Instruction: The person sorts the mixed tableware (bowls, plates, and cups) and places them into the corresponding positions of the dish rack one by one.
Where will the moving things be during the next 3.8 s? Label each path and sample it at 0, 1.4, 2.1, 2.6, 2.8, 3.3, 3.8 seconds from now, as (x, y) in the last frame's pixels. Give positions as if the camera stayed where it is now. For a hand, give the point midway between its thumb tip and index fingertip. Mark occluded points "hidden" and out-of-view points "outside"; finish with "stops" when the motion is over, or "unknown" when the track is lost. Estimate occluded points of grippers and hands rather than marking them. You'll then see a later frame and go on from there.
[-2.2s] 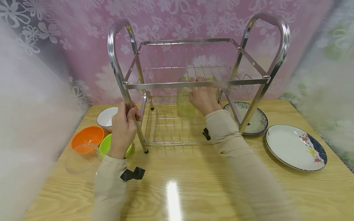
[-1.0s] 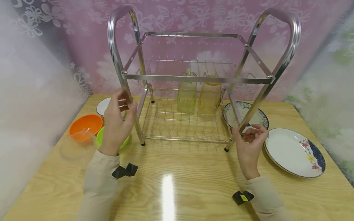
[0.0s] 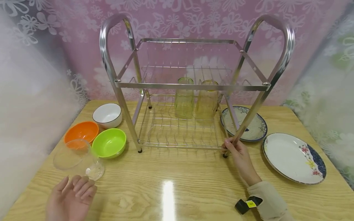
white plate with colorful flowers: (294, 158) (294, 158) (294, 158) (294, 158) (294, 156) (293, 157) (311, 146)
right hand: (228, 142) (231, 143) (267, 144) (336, 172) (324, 169) (306, 173) (327, 158)

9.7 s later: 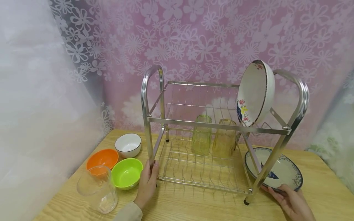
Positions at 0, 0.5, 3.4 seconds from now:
blue-rimmed plate with fish pattern: (274, 169) (292, 169) (311, 139)
right hand: (286, 182) (287, 181) (331, 158)

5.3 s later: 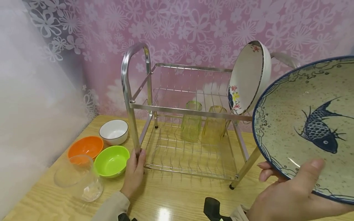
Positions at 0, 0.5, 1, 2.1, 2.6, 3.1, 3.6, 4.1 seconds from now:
blue-rimmed plate with fish pattern: (315, 128) (288, 113) hidden (218, 84) (213, 84) (216, 85) stops
left hand: (148, 154) (149, 186) stops
right hand: (340, 173) (325, 162) unknown

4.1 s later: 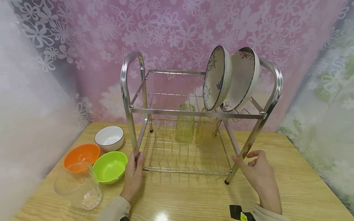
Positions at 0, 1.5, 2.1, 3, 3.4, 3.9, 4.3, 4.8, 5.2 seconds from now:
clear colorless cup: (79, 185) (79, 185) (79, 185) (79, 185) (79, 185) (77, 181) (83, 181) (107, 178) (138, 173)
left hand: (147, 155) (147, 155) (148, 155) (122, 184) (90, 191) (81, 183) (86, 180) (114, 178) (136, 170)
right hand: (243, 153) (230, 164) stops

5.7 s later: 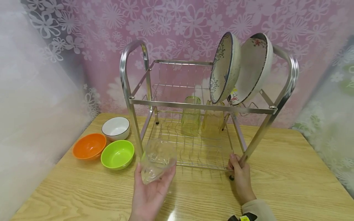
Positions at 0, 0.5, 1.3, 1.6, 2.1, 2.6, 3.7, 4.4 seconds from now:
clear colorless cup: (158, 161) (167, 150) (172, 148) (169, 140) (170, 124) (169, 116) (170, 112) (169, 113)
left hand: (154, 160) (163, 152) (178, 149) (176, 137) (174, 128) (172, 117) (174, 115) (169, 116)

